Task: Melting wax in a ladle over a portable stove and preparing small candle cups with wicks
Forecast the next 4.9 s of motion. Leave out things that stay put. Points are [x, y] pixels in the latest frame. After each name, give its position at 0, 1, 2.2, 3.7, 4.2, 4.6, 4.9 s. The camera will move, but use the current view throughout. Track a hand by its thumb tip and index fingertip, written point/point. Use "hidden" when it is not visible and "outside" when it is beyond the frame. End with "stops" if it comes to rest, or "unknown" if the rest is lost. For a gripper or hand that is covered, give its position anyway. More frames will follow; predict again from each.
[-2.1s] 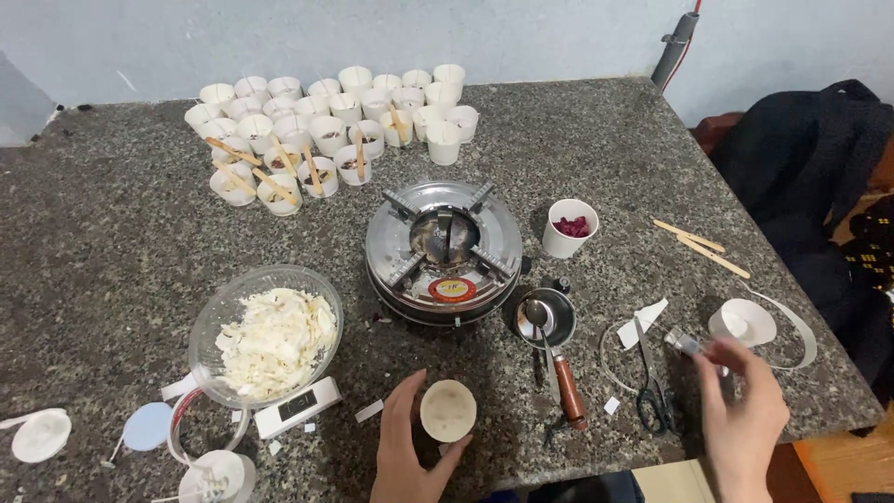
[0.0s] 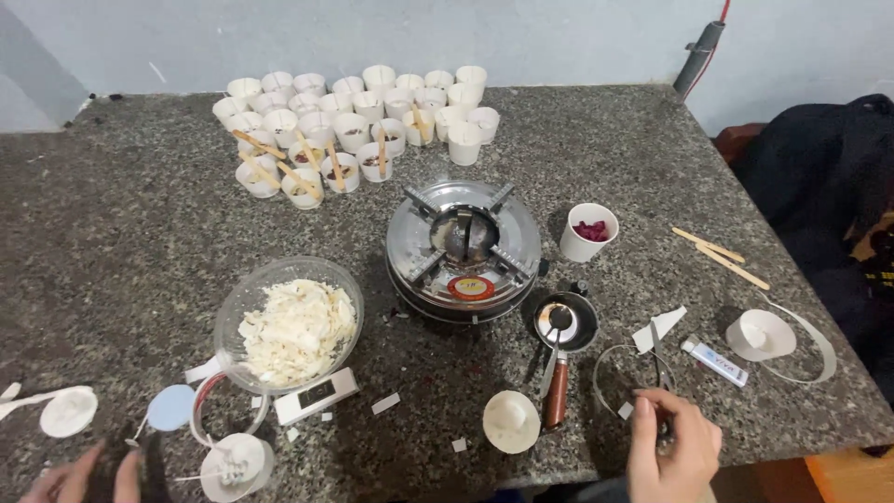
candle wick with metal tab: [140, 429] [537, 481] [502, 435] [489, 423] [488, 424] [478, 417] [475, 416]
right hand: [644, 403]/[642, 396] [506, 473]/[500, 465] [484, 474]/[487, 458] [503, 441]/[504, 447] [502, 450]/[501, 449] [495, 445]/[490, 442] [520, 460]/[515, 453]

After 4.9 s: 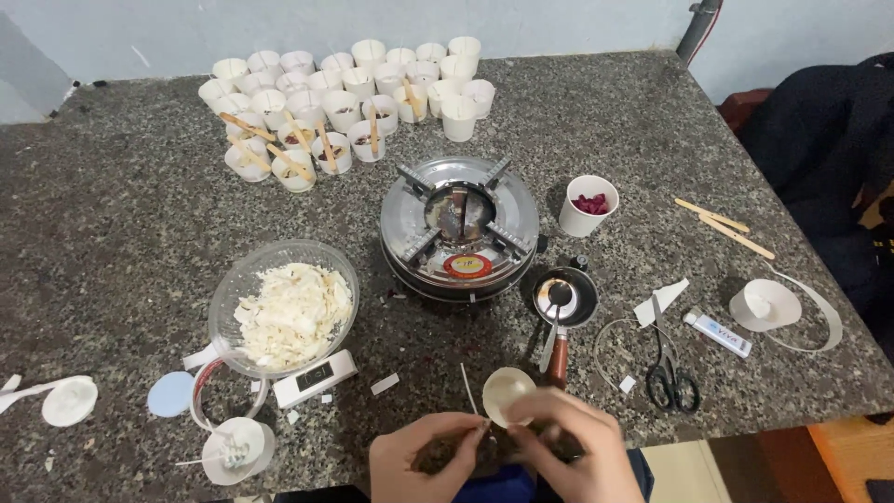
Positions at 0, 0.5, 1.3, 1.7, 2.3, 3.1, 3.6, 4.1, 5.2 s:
candle wick with metal tab: [471, 394] [531, 446] [503, 491] [538, 431] [524, 414] [508, 395] [508, 395] hidden hidden
wooden craft stick: [736, 236] [736, 236] [736, 236] [736, 236] [736, 236] [732, 235] [810, 186] [521, 368] [521, 389]
left hand: [477, 430]/[482, 425] [506, 473]/[511, 461] [498, 465]/[509, 465] [488, 462]/[487, 443] [468, 444]/[479, 417] [453, 449]/[453, 449] [467, 421]/[459, 392] [508, 393]/[502, 375] [519, 395]/[513, 395]
right hand: [519, 436]/[513, 429] [517, 458]/[517, 462] [500, 478]/[491, 468] [532, 426]/[533, 424] [506, 397]/[511, 389] [743, 246]/[755, 238] [797, 216]/[798, 219] [548, 409]/[541, 393] [539, 423]/[535, 414]

